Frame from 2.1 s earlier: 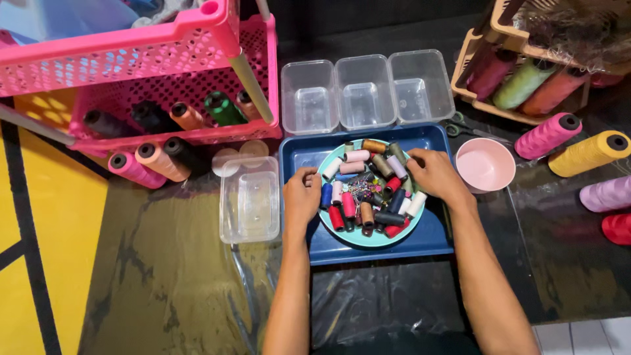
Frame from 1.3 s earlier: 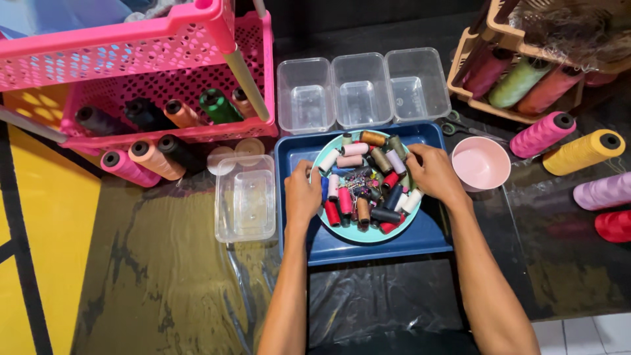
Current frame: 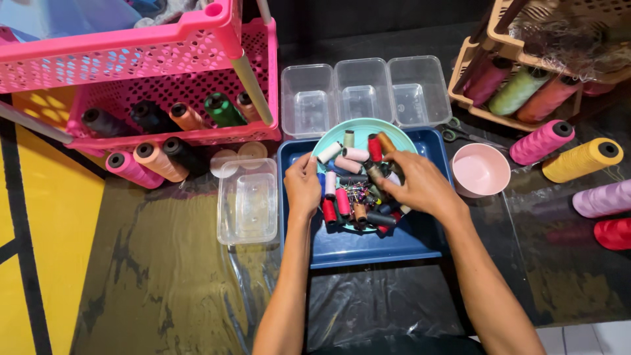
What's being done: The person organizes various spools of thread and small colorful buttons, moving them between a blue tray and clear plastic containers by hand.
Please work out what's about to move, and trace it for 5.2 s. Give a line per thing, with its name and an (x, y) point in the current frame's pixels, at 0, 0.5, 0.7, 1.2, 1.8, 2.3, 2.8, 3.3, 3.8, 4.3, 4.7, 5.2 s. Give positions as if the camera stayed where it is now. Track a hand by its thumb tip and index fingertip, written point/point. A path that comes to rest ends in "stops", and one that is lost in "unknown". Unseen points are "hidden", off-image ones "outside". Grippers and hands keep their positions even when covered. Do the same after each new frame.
mint green plate: (364, 176) (364, 169) (361, 165) (365, 163) (359, 157) (354, 150) (349, 138) (348, 136) (357, 136) (350, 129) (349, 122) (338, 114)
blue thread spool: (357, 168) (357, 168) (357, 168) (357, 168) (357, 168) (357, 168) (357, 168) (357, 168) (357, 168) (367, 158) stops
pile of assorted thread spools: (363, 185) (362, 190) (365, 194) (369, 201) (372, 209) (372, 210) (378, 210) (378, 210) (378, 210) (374, 208) (372, 211) (371, 213)
left hand: (313, 158)/(316, 152) (312, 153)/(316, 146) (308, 151)/(314, 145) (312, 150)/(317, 142) (304, 149)/(309, 142) (299, 148)/(303, 142) (289, 145)/(293, 133) (290, 146)/(293, 135) (313, 170)/(314, 157) (312, 167)/(313, 154) (311, 167)/(313, 154) (305, 160)/(307, 151)
right hand: (379, 181)/(388, 158) (362, 175)/(371, 156) (369, 181)/(378, 166) (385, 162)/(387, 148) (378, 179)/(377, 169) (373, 202)/(372, 191) (399, 157)/(405, 156) (398, 152)/(399, 150) (412, 144)/(424, 131) (363, 193)/(362, 168) (361, 184)/(362, 157) (351, 205)/(348, 185)

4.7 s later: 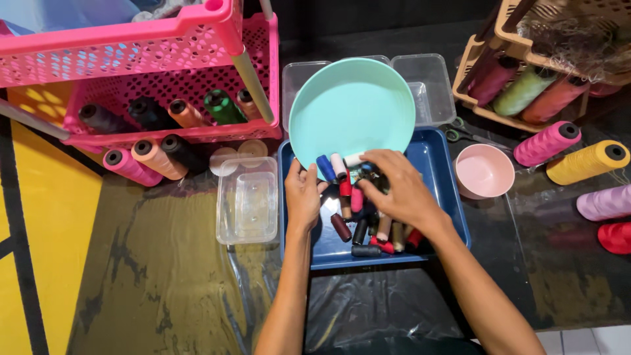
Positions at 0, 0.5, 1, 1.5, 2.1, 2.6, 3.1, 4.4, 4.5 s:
mint green plate: (352, 120) (341, 112) (346, 112) (355, 114) (351, 114) (354, 109) (354, 112) (360, 138) (343, 141)
blue thread spool: (367, 183) (364, 200) stops
small colorful buttons: (386, 169) (386, 169) (369, 159) (375, 159) (369, 165) (358, 164) (372, 167) hidden hidden
left hand: (313, 165)/(315, 153) (306, 159)/(309, 149) (310, 161)/(311, 151) (317, 162)/(319, 153) (314, 160)/(317, 148) (318, 156)/(320, 146) (316, 160)/(319, 149) (311, 170)/(319, 160) (295, 172)/(304, 164)
right hand: (363, 184)/(365, 157) (353, 205)/(351, 185) (367, 204)/(360, 175) (348, 198)/(346, 178) (379, 178)/(373, 154) (379, 183)/(369, 166) (372, 199)/(359, 181) (422, 151)/(426, 131) (408, 154)/(410, 135)

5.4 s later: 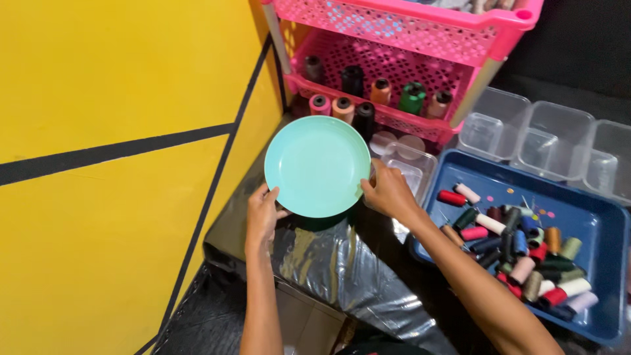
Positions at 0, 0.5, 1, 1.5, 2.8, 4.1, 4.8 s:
mint green plate: (317, 166) (298, 174) (312, 179) stops
pale gray-green thread spool: hidden hidden hidden (504, 201) (513, 189) (496, 186) (518, 207)
dark gray thread spool: hidden hidden hidden hidden hidden (530, 206) (561, 204)
left hand: (274, 186)/(282, 179) (260, 196)/(265, 190) (313, 171)/(301, 165) (492, 196)/(481, 180) (510, 198)/(503, 187) (495, 191)/(484, 184) (519, 211)/(512, 202)
right hand: (363, 182)/(369, 165) (349, 191)/(358, 158) (456, 197)/(461, 177) (502, 233)/(512, 217) (522, 211)/(526, 190) (531, 214)/(535, 200) (558, 211)/(564, 205)

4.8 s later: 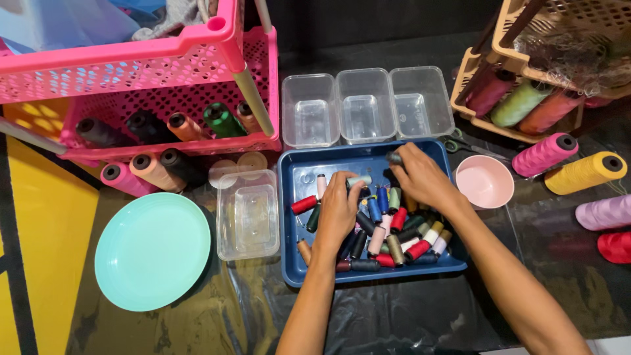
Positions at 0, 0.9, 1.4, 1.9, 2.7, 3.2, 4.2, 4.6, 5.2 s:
pale gray-green thread spool: (359, 181) (339, 167) (333, 165) (339, 165) (331, 166) (318, 164) (294, 170) stops
dark gray thread spool: (394, 159) (366, 186) (355, 191) (400, 175) (372, 175) (345, 187) (313, 176) (318, 170) (315, 183)
left hand: (362, 183)/(355, 177) (341, 170)/(333, 166) (332, 168)/(326, 164) (339, 168)/(333, 163) (334, 170)/(325, 165) (322, 167)/(312, 162) (297, 178)/(287, 170) (299, 180)/(288, 181) (297, 181)/(288, 177)
right hand: (395, 166)/(398, 158) (368, 191)/(368, 185) (357, 199)/(354, 192) (401, 183)/(400, 172) (376, 182)/(372, 172) (350, 193)/(342, 180) (311, 183)/(318, 175) (312, 174)/(313, 177) (312, 191)/(316, 180)

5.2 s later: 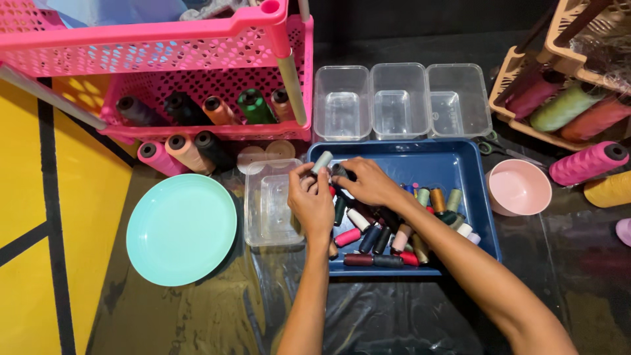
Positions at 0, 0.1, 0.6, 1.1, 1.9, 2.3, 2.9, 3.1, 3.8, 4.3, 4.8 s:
pale gray-green thread spool: (321, 163) (322, 163) (332, 167) (345, 167) (343, 166) (331, 167) stops
dark gray thread spool: (340, 172) (342, 181) (347, 171) (356, 166) (351, 168) (339, 164) stops
maroon thread spool: (365, 212) (365, 212) (365, 212) (365, 212) (365, 212) (365, 212) (365, 212) (365, 212) (366, 197) (350, 165) (348, 168)
left hand: (322, 169)/(313, 165) (323, 170)/(314, 165) (332, 172)/(321, 163) (349, 175)/(342, 169) (354, 193)/(344, 185) (343, 188)/(338, 177) (342, 188)/(340, 180) (343, 189)/(342, 182) (342, 191)/(348, 184) (341, 189)/(343, 180) (342, 197)/(348, 178)
right hand: (335, 180)/(339, 170) (340, 189)/(343, 179) (343, 177)/(342, 178) (348, 165)/(345, 173) (345, 166)/(352, 165) (339, 167)/(343, 168) (344, 169)/(351, 166) (361, 187)/(363, 180) (365, 208)/(369, 197) (352, 168)/(357, 156) (373, 185)/(381, 179)

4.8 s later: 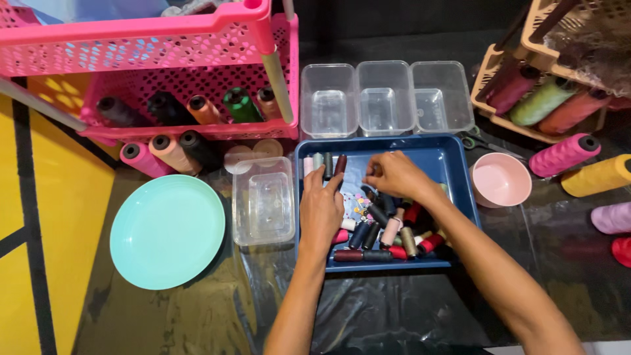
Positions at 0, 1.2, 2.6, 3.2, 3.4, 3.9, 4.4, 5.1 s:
blue thread spool: (386, 200) (353, 163) stops
black thread spool: (378, 214) (378, 214) (376, 208) (373, 161) (363, 166) (362, 157) stops
left hand: (335, 194)/(340, 174) (347, 200)/(347, 174) (358, 190)/(367, 167) (364, 190)/(358, 158) (365, 188)/(357, 157) (366, 191)/(372, 173) (369, 191)/(375, 174) (411, 170)/(412, 166)
right hand: (365, 181)/(373, 175) (354, 161)/(361, 151) (377, 215)/(377, 198) (367, 163)/(374, 155) (362, 160)/(371, 151) (369, 159)/(368, 151) (406, 186)/(419, 173) (415, 200)/(413, 186)

